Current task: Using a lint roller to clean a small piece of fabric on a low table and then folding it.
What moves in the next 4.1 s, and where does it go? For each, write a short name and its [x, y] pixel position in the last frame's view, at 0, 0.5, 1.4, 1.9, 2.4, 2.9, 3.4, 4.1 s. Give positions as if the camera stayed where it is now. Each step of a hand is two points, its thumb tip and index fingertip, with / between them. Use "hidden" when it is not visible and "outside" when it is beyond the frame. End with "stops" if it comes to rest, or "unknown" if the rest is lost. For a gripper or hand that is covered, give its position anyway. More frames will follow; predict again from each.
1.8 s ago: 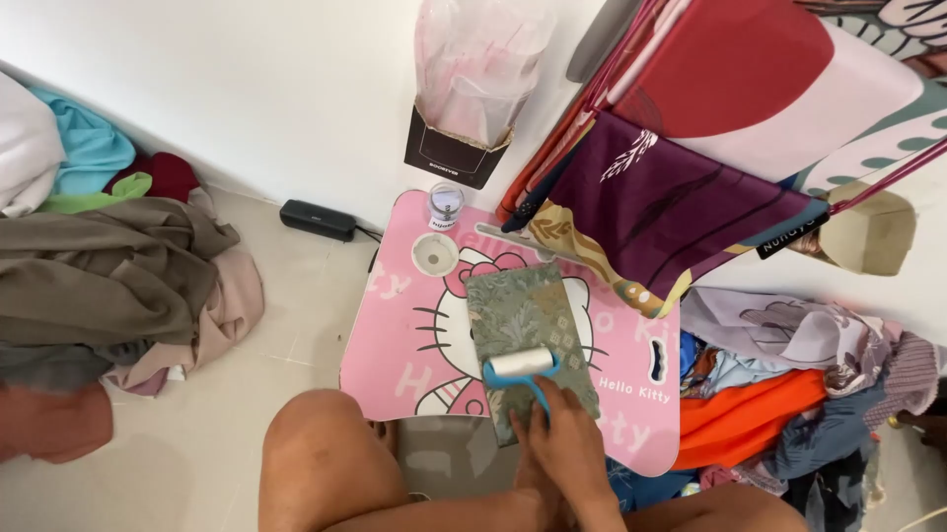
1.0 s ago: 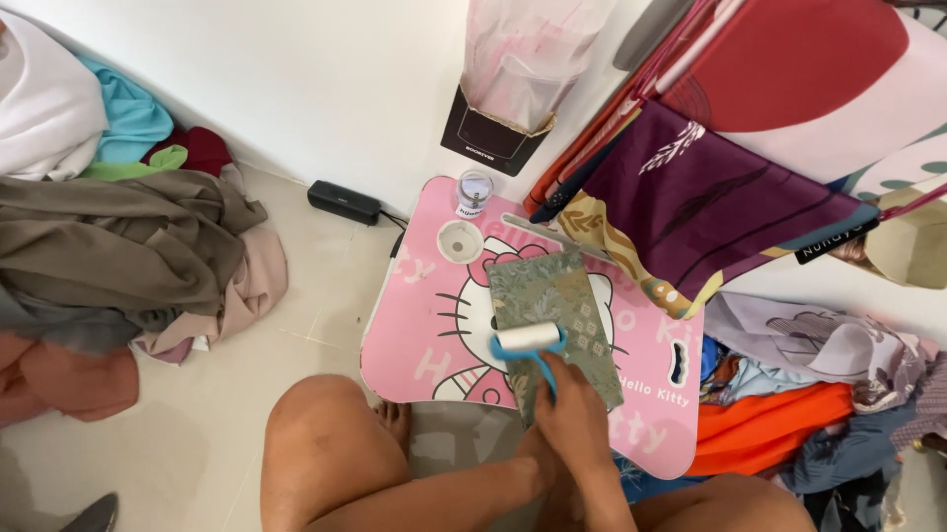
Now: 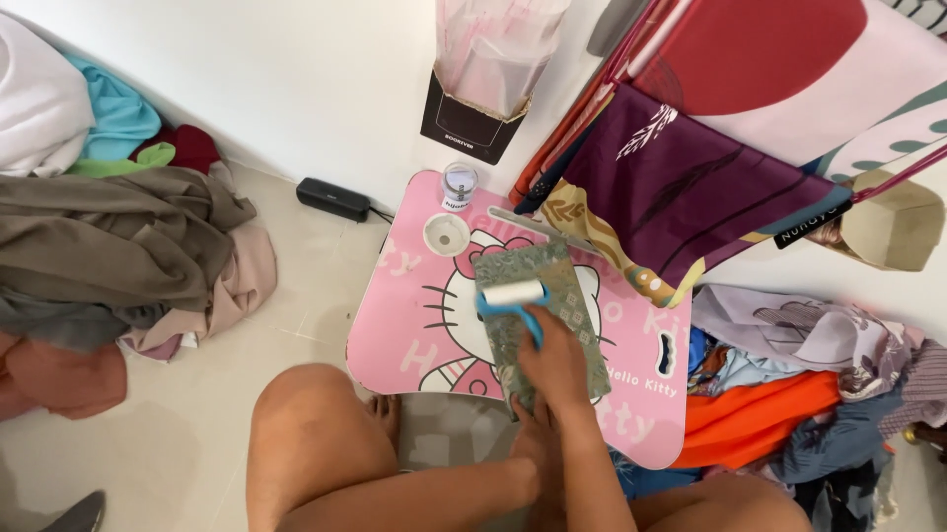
blue-handled lint roller: [516, 306] [526, 329] [524, 320] [548, 293] [549, 283] [580, 322] [572, 258] [596, 399]
left hand: [572, 483]/[576, 418] [481, 381]/[482, 377] [520, 491]/[538, 432] [587, 462]/[595, 406] [589, 461]/[589, 415] [587, 455]/[606, 422] [581, 459]/[603, 390] [504, 321]/[509, 317]
right hand: [526, 330]/[525, 305] [541, 361]/[538, 330] [537, 345]/[531, 322] [562, 320]/[563, 293] [562, 311]/[559, 284] [589, 354]/[591, 328] [586, 282]/[585, 259] [609, 437]/[609, 406]

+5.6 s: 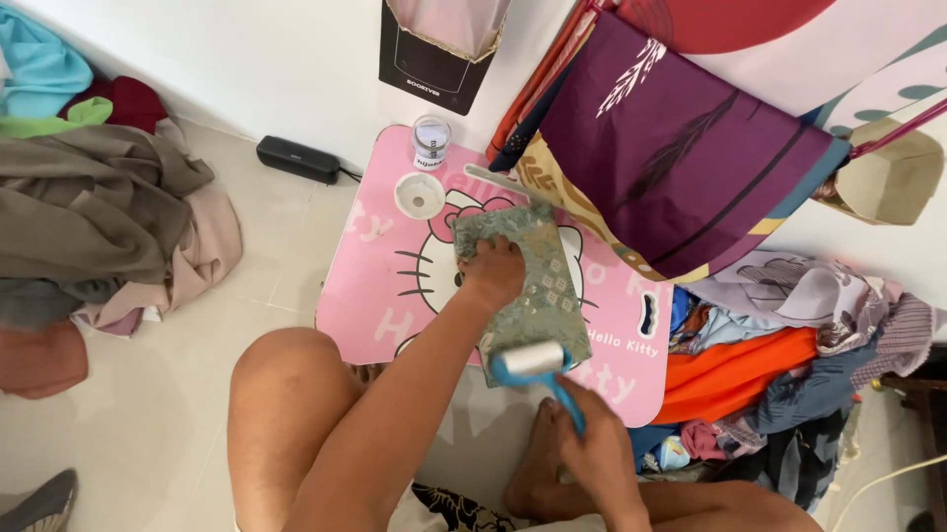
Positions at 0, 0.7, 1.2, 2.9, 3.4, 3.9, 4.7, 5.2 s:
blue-handled lint roller: [540, 374] [577, 344] [590, 372] [508, 296] [501, 289] [474, 245] [509, 230] [549, 272]
left hand: [511, 277]/[508, 246] [495, 284]/[504, 252] [502, 283]/[503, 250] [510, 339]/[519, 309] [496, 351]/[506, 317] [504, 359]/[497, 333] [557, 419]/[574, 352] [556, 416]/[571, 351]
right hand: [557, 407]/[558, 375] [595, 375]/[593, 344] [611, 401]/[603, 374] [518, 326]/[518, 297] [510, 320]/[512, 289] [485, 275]/[483, 247] [524, 256]/[522, 232] [562, 298]/[562, 272]

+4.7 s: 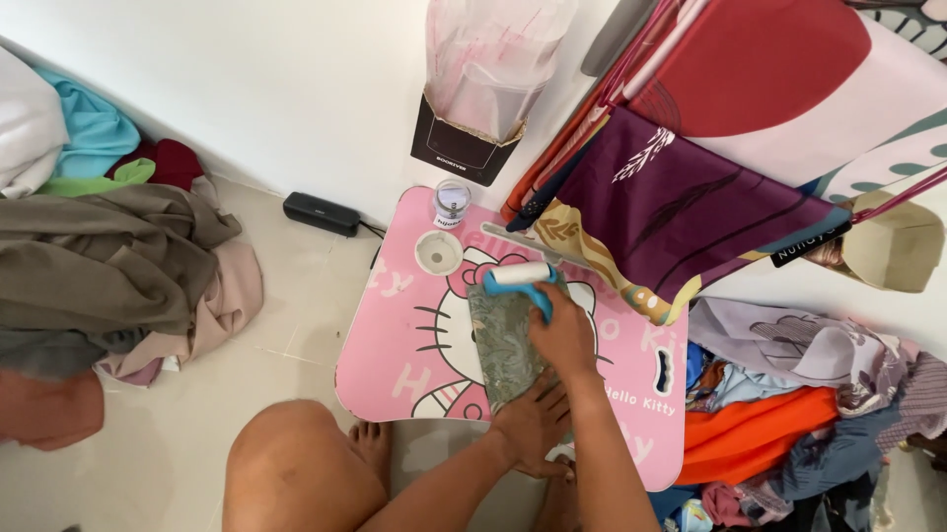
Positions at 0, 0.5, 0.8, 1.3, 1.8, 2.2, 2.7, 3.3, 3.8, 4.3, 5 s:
blue-handled lint roller: [524, 285] [559, 327] [550, 281] [565, 341] [590, 428] [517, 384] [657, 418] [571, 326] [563, 274] [794, 307] [842, 252]
green leaf-patterned fabric: [521, 352] [525, 354] [528, 355] [530, 360] [535, 358] [535, 346] [536, 348] [528, 338] [530, 341] [539, 351] [548, 363]
left hand: [573, 477]/[588, 407] [571, 474]/[585, 405] [574, 472]/[589, 401] [510, 343]/[512, 310] [512, 337]/[515, 304] [505, 304]/[510, 289] [576, 440]/[594, 386] [572, 471]/[586, 415] [559, 444]/[598, 407] [557, 454]/[604, 425] [574, 439]/[614, 417]
right hand: [539, 311]/[536, 287] [576, 353]/[576, 326] [571, 307]/[568, 283] [581, 383]/[581, 354] [611, 465]/[606, 433] [535, 428]/[533, 392] [665, 466]/[674, 435] [583, 361]/[586, 334] [584, 305]/[584, 278] [894, 394]/[903, 350] [889, 308]/[921, 286]

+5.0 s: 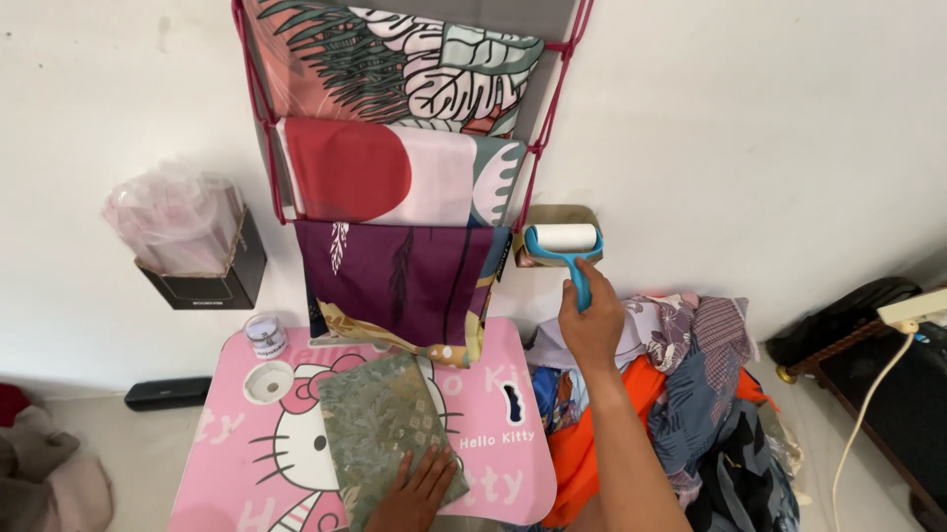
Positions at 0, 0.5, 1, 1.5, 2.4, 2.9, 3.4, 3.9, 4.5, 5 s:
green leaf-patterned fabric: [388, 440] [398, 457] [396, 478] [396, 481] [397, 485] [400, 444] stops
left hand: [443, 504]/[456, 463] outside/[460, 497] outside/[456, 529] outside [344, 525]/[373, 495] [344, 495]/[363, 475] [362, 470]/[354, 459] [356, 464]/[336, 435] [360, 464]/[344, 441] [361, 463]/[346, 441]
right hand: [571, 284]/[580, 260] [560, 318]/[576, 291] outside/[416, 482] [460, 508]/[410, 492] [464, 510]/[413, 491] [452, 479]/[435, 455] [446, 448]/[464, 460] [447, 440]/[455, 446] [438, 441]/[450, 424] [442, 446]/[456, 417]

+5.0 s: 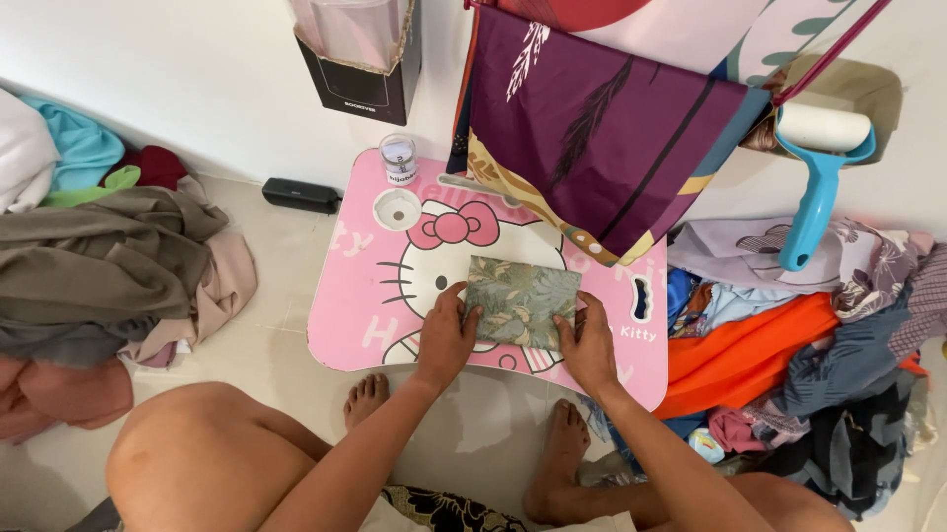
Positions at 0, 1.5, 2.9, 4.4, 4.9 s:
blue-handled lint roller: [823, 163] [823, 163] [823, 163] [865, 148] [598, 265]
green leaf-patterned fabric: [521, 303] [518, 297] [511, 316] [487, 297] [487, 295]
left hand: [475, 313]/[464, 288] [521, 305]/[502, 263] [496, 316]/[497, 275] [575, 380]/[564, 306] [534, 387]/[556, 311]
right hand: [559, 320]/[579, 296] [519, 312]/[538, 270] [630, 318]/[630, 287] [843, 200]/[898, 166] [634, 307]/[628, 268]

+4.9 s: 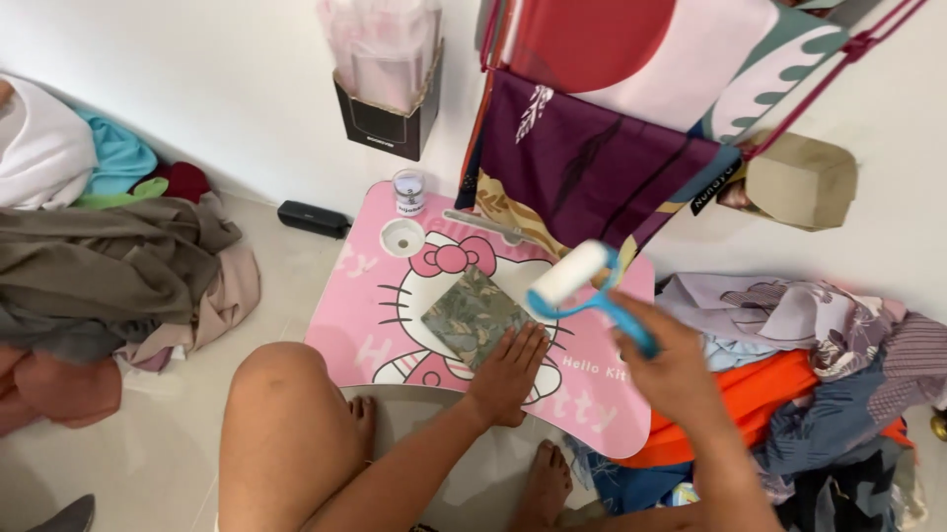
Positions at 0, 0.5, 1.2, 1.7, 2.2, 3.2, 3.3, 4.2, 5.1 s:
blue-handled lint roller: [584, 293] [482, 313] [474, 333] [447, 306] [480, 291] [511, 305] [501, 306] [491, 339] [508, 318]
green leaf-patterned fabric: [481, 321] [477, 319] [481, 323] [488, 319] [475, 319] [490, 336] stops
left hand: [520, 416]/[546, 341] [524, 412]/[535, 367] [527, 412]/[542, 370] [525, 413]/[532, 390] [519, 400]/[539, 348] [463, 301]/[481, 279] [472, 303]/[484, 281] stops
right hand: [616, 334]/[611, 296] [504, 335]/[491, 314] [497, 354]/[483, 329] [471, 330]/[459, 305] [505, 311]/[490, 292] [538, 333]/[524, 304] [527, 338]/[512, 309] [521, 365]/[504, 337] [535, 344]/[520, 319]

